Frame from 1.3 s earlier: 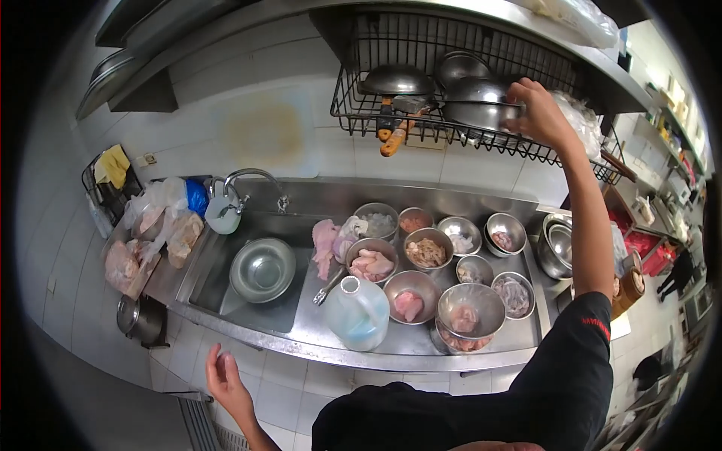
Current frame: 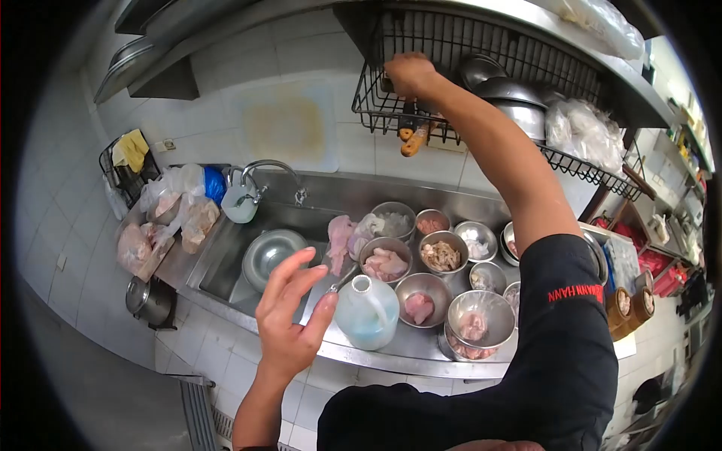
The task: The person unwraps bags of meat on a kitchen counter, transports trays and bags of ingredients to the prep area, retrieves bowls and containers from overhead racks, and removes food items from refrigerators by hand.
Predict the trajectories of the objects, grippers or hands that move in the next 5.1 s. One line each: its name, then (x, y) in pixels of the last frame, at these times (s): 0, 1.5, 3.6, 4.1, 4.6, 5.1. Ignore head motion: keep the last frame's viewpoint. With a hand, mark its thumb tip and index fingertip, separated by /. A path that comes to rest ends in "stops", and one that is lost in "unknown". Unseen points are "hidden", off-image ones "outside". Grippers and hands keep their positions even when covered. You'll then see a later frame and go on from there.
empty steel mixing bowl: (393, 83) (339, 224) hidden hidden hidden hidden
left hand: (326, 299)/(323, 273) (305, 248)/(306, 228) unknown
right hand: (404, 83)/(401, 81) (522, 142)/(501, 89) unknown

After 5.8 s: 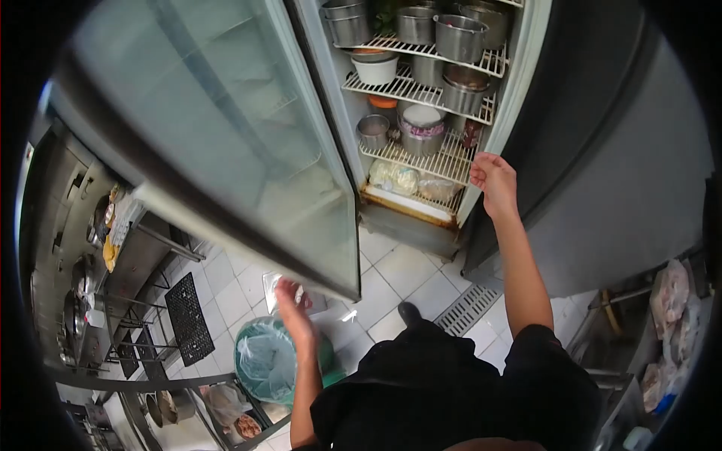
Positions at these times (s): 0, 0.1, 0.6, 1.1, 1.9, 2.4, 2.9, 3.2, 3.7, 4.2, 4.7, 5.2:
glass refrigerator door: (226, 130) (205, 142) (203, 138) (205, 154) (256, 166) (256, 166) (256, 166) (256, 166) (256, 166) (256, 166) (236, 126) (224, 150)
steel pot of golden fried pieces with spoon: (465, 83) (465, 83) (463, 81) (449, 99) (290, 259) (242, 343) (224, 373) (207, 387) (179, 363) (214, 369) (222, 359) (211, 331)
steel pot of green vegetable chunks: (463, 101) (463, 101) (458, 100) (443, 124) (307, 282) (273, 356) (250, 383) (255, 380) (239, 356) (266, 362) (266, 361) (262, 342)
left hand: (273, 291)/(284, 276) (250, 291)/(261, 274) (198, 260)/(205, 256) (194, 250)/(203, 249) (284, 322)/(300, 314) (235, 370)/(241, 338) (216, 393)/(217, 366) (218, 400)/(213, 378) (211, 395)/(209, 369) (217, 385)/(215, 359) (218, 378)/(214, 355) (211, 351)/(205, 330)
right hand: (481, 155)/(479, 154) (479, 123)/(480, 126) (473, 86)/(479, 89) (469, 107)/(463, 104) (304, 237)/(292, 240) (241, 322)/(231, 316) (221, 354)/(219, 349) (203, 370)/(202, 364) (174, 345)/(175, 341) (207, 353)/(210, 348) (222, 266)/(216, 267) (206, 259)/(199, 256)

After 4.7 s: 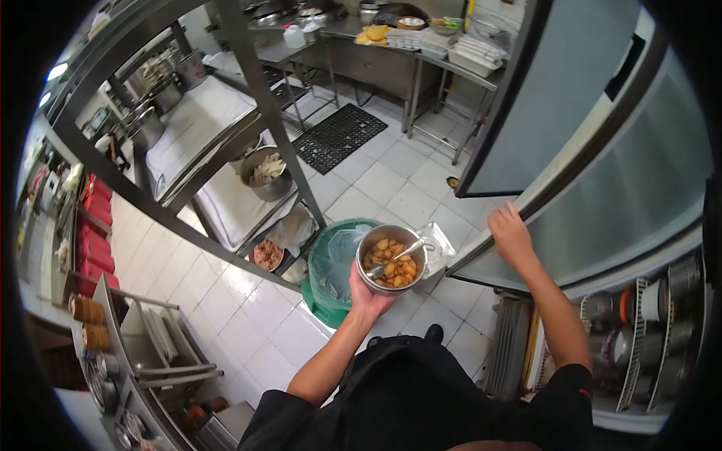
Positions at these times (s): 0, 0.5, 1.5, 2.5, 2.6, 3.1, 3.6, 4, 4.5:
glass refrigerator door: (615, 209) (587, 192) (595, 172) stops
steel pot of golden fried pieces with spoon: (391, 258) (444, 223) (481, 142) (456, 137) (436, 134) (398, 107) (361, 69) (305, 50) (279, 49)
steel pot of green vegetable chunks: (381, 284) (395, 271) (265, 166) stops
left hand: (361, 253)/(387, 241) (392, 238)/(411, 221) (288, 107)/(249, 110) (274, 108)/(251, 104) (273, 108)/(249, 105) (261, 129)/(236, 122) (262, 131)/(235, 135) (265, 137)/(249, 159) (440, 166)/(452, 175)
right hand: (494, 230)/(491, 223) (482, 195)/(481, 185) (498, 153)/(493, 151) (468, 152)/(464, 149) (448, 149)/(444, 147) (408, 124)/(404, 124) (373, 85)/(369, 86) (314, 66)/(310, 68) (279, 56)/(277, 57)

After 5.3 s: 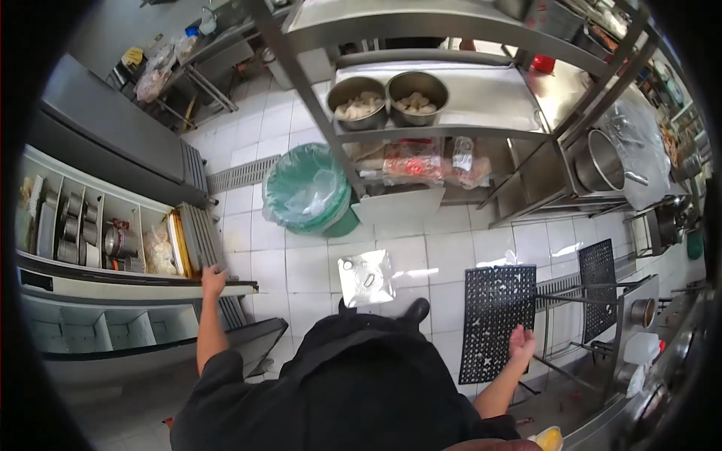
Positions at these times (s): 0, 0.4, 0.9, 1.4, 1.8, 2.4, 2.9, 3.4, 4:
left hand: (226, 273)/(217, 266) (243, 282)/(235, 276) (256, 287)/(250, 280) (260, 270)/(256, 264) (268, 234)/(267, 232) (227, 242)/(226, 245) (207, 248)/(207, 253) (166, 243)/(170, 253) (163, 259)/(172, 263)
right hand: (530, 330)/(525, 326) (501, 343)/(497, 340) (493, 305)/(488, 302) (477, 336)/(472, 335) (445, 353)/(443, 353) (380, 224)/(381, 230) (293, 165)/(298, 169) (244, 159)/(252, 162) (202, 143)/(207, 144)

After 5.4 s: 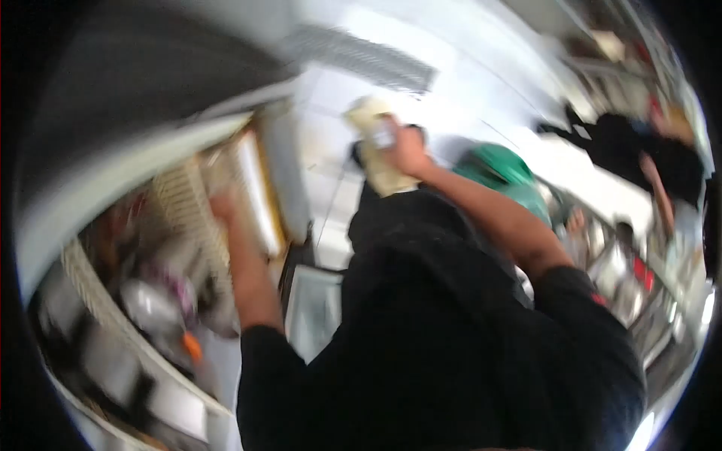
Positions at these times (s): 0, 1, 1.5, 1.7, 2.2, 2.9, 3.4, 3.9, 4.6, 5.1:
plastic bag of pale yellow vegetables: (380, 147) (557, 204) (581, 169) (586, 148) (588, 133) (569, 212) (568, 215) (568, 215) hidden hidden
plastic bag of tan food pieces: (223, 175) (554, 124) (602, 150) (611, 147) (594, 150) hidden hidden hidden hidden hidden
left hand: (218, 189)/(208, 190) (542, 139)/(542, 140) (596, 165)/(598, 166) (609, 162)/(610, 164) (607, 117)/(607, 114) (603, 97)/(597, 91) (616, 100)/(612, 95) (593, 34)/(586, 27) (560, 36)/(545, 28) (536, 28)/(521, 22)
right hand: (385, 150)/(385, 119) (546, 171)/(558, 143) (583, 158)/(580, 155) (592, 156)/(592, 149) (588, 150)/(589, 150) (564, 204)/(555, 207) (582, 181)/(575, 183) (603, 156)/(600, 153) (599, 68)/(600, 69) (582, 32)/(578, 30)

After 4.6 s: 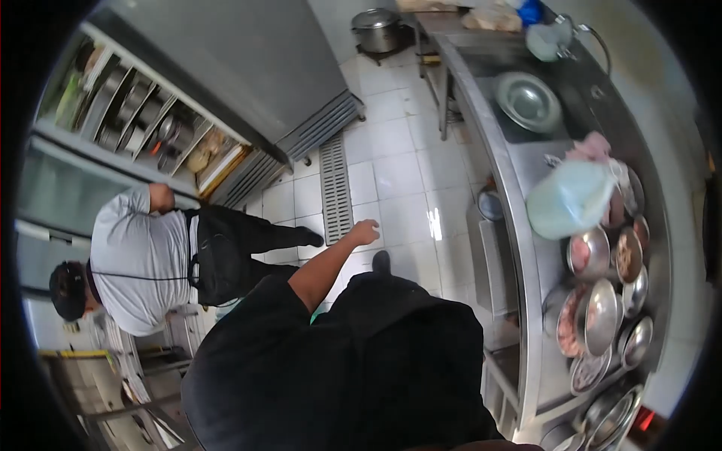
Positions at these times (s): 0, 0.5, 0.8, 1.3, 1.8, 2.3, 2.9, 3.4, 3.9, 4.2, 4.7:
glass refrigerator door: (73, 186) (73, 186) (73, 186) (73, 186) (73, 186) (105, 187) (103, 202) stops
metal bowl of white liquid: (167, 127) (167, 127) (167, 127) (167, 127) (167, 127) (167, 127) (168, 134) (169, 141) (177, 162) stops
left hand: (377, 236)/(376, 226) (359, 214)/(360, 207) (348, 154)/(347, 148) (274, 166)/(270, 164) (196, 178)/(191, 177) (189, 182)/(185, 182) (181, 182)/(179, 186) (169, 176)/(173, 180) stops
right hand: (470, 344)/(469, 345) (464, 285)/(466, 283) (455, 276)/(455, 275) (451, 189)/(451, 190) (334, 134)/(335, 135) (203, 144)/(203, 144) (171, 124)/(173, 123) (178, 132)/(181, 130) (181, 145)/(184, 143) (180, 132)/(185, 133) (181, 132)/(184, 133)

